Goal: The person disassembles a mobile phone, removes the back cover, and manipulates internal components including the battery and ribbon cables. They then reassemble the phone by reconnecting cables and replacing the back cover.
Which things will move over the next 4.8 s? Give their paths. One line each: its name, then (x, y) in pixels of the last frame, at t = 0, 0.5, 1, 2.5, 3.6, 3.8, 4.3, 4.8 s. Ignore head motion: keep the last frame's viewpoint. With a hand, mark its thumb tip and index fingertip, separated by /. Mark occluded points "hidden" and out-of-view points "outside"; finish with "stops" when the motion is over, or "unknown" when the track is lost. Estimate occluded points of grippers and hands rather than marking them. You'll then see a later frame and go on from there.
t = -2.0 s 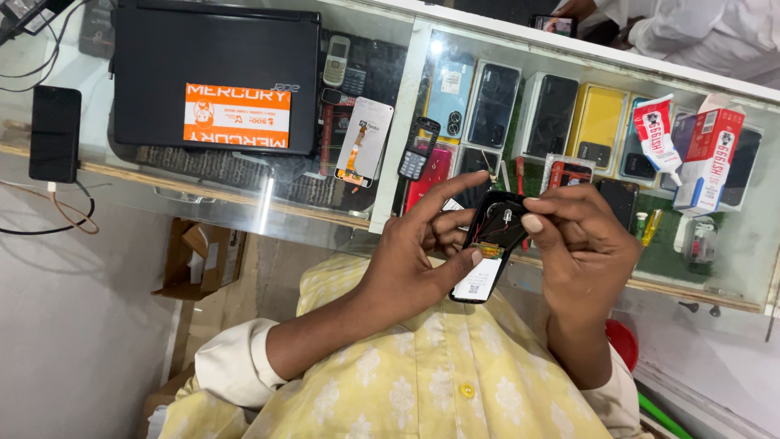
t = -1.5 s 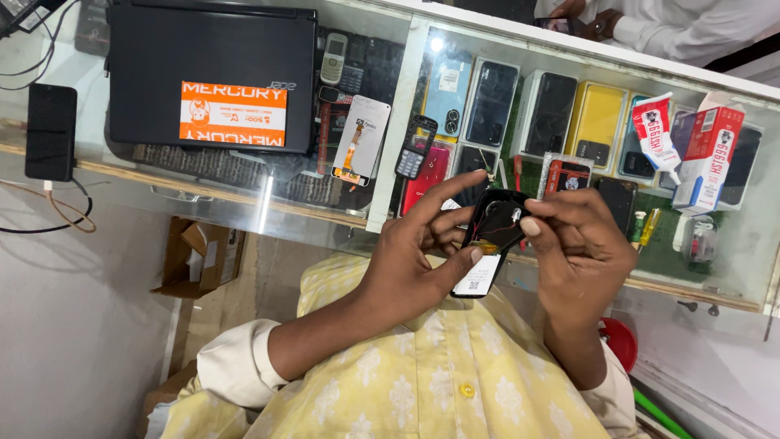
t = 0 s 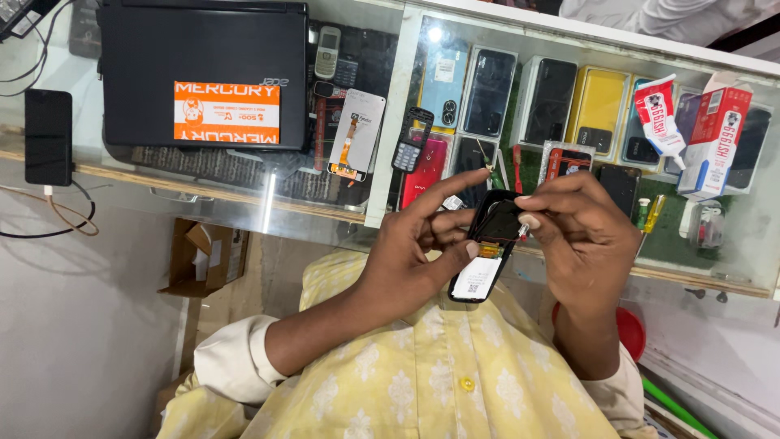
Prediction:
opened black keypad phone: (485, 248) (485, 249) (482, 253) (484, 256) (500, 255) (501, 256) (499, 253) (496, 252)
small black phone panel: (496, 222) (496, 223) (492, 226) (499, 233) (515, 231) stops
left hand: (473, 247)/(480, 172) (471, 244)/(479, 176) (469, 249)/(477, 181) (468, 254)/(483, 185) (485, 257)/(497, 170) (487, 258)/(499, 169) (487, 256)/(498, 165) (480, 254)/(498, 168)
right hand: (526, 214)/(531, 198) (525, 212)/(529, 196) (518, 214)/(521, 201) (524, 228)/(534, 214) (542, 220)/(553, 212) (542, 219)/(554, 212) (537, 216)/(549, 209) (534, 218)/(544, 208)

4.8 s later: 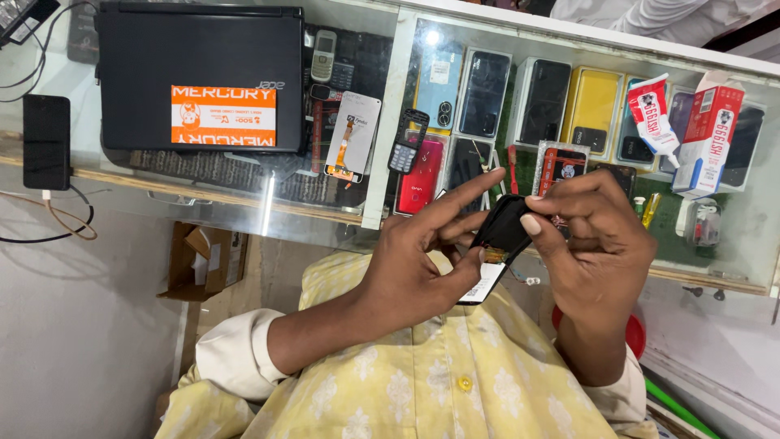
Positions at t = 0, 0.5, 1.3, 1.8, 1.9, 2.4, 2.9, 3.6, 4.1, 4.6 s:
opened black keypad phone: (492, 250) (489, 258) (489, 264) (491, 285) (489, 289) (480, 309) (481, 306) (476, 303) stops
small black phone panel: (506, 228) (501, 234) (503, 243) (505, 272) (504, 276) (494, 300) stops
left hand: (476, 253)/(493, 167) (473, 254)/(492, 174) (473, 258)/(493, 185) (484, 265)/(503, 211) (485, 267)/(506, 223) (482, 284)/(509, 260) (475, 283)/(501, 255) (471, 290)/(499, 246) (491, 295)/(505, 246) (490, 284)/(498, 269)
right hand: (529, 216)/(539, 207) (517, 220)/(533, 203) (508, 234)/(529, 217) (510, 266)/(538, 252) (504, 273)/(532, 257) (541, 311)/(524, 293) (554, 274)/(539, 247) (495, 300)/(515, 265) (510, 298)/(524, 290) (514, 291)/(525, 281)

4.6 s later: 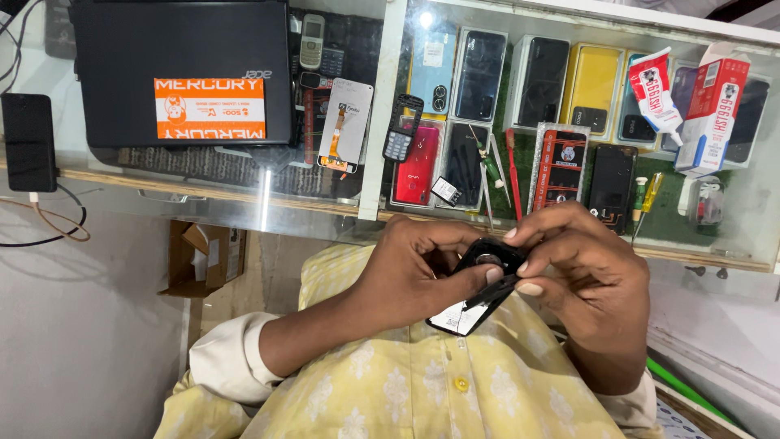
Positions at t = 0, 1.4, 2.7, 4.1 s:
small black phone panel: (491, 293) (509, 291) (585, 250) (486, 248)
left hand: (491, 273)/(498, 257) (491, 262)/(497, 256) (479, 251)/(491, 236) (462, 226)/(489, 225)
right hand: (516, 280)/(527, 269) (589, 280)/(581, 254) (604, 252)/(601, 228) (507, 246)/(507, 220)

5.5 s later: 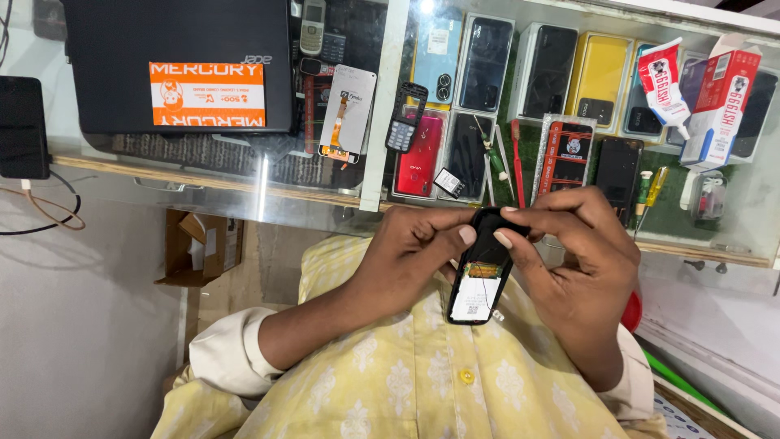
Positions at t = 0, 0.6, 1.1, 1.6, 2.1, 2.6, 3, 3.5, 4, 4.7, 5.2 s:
opened black keypad phone: (483, 267) (485, 265) (483, 265) (485, 269) (486, 275) (488, 280) (486, 273) (484, 260) (472, 255) stops
small black phone panel: (490, 243) (492, 242) (491, 241) (494, 249) (498, 259) (499, 266) (498, 259) (493, 243) (481, 234) stops
left hand: (471, 230)/(496, 230) (478, 242)/(497, 230) (478, 239)/(496, 235) (478, 248)/(488, 244) (486, 256)/(498, 242) (487, 258)/(499, 245) (484, 248)/(494, 234) (481, 238)/(484, 233) (474, 231)/(478, 221) (464, 231)/(465, 241) (465, 238)/(472, 237)
right hand: (500, 235)/(516, 210) (493, 232)/(519, 203) (492, 230)/(515, 203) (508, 239)/(535, 193) (505, 243)/(516, 223) (505, 253)/(518, 233) (515, 242)/(517, 223) (505, 241)/(512, 226) (494, 239)/(492, 221) (489, 239)/(486, 210) (477, 247)/(475, 218)

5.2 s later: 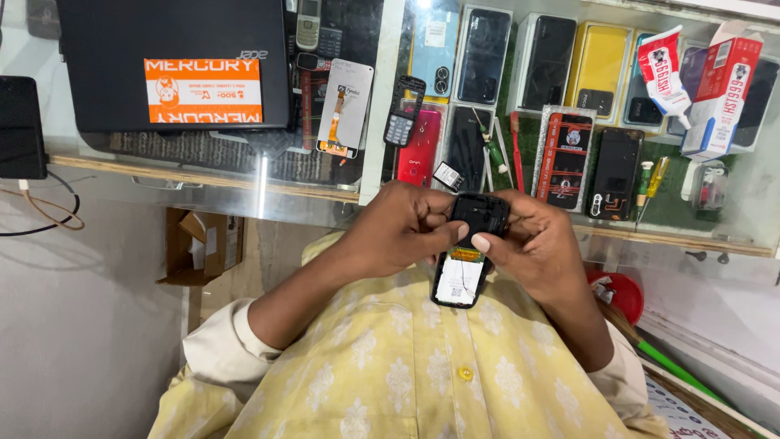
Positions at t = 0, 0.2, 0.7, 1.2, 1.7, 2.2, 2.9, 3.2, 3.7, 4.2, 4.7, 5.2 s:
left hand: (465, 231)/(472, 230) (462, 231)/(465, 236) (465, 238)/(447, 248) (462, 232)/(451, 245) (465, 226)/(454, 248) (459, 233)/(470, 232) (457, 246)/(459, 245) (461, 248)/(455, 249) (469, 252)/(458, 254) (472, 253)/(468, 254) stops
right hand: (478, 240)/(475, 211) (476, 238)/(474, 211) (497, 230)/(486, 212) (511, 243)/(522, 191) (456, 312)/(480, 269) (455, 304)/(472, 277) (485, 258)/(494, 243) (489, 249)/(491, 239) (491, 238)/(500, 228) (510, 232)/(529, 213) (520, 223)/(537, 210) (514, 219)/(519, 210)

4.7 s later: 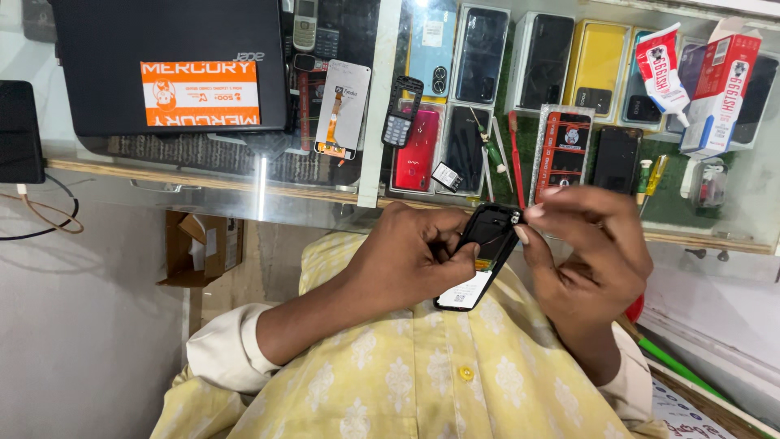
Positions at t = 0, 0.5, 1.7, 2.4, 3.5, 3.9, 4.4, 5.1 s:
left hand: (473, 256)/(474, 251) (473, 254)/(472, 252) (472, 257)/(466, 256) (474, 258)/(471, 253) (476, 254)/(453, 257) (477, 252)/(463, 252) (462, 252)/(454, 255) (459, 254)/(478, 238)
right hand: (519, 224)/(535, 211) (512, 219)/(517, 210) (512, 220)/(523, 208) (508, 228)/(522, 207) (499, 237)/(516, 209) (496, 242)/(515, 208) (487, 246)/(499, 204) (481, 239)/(498, 199)

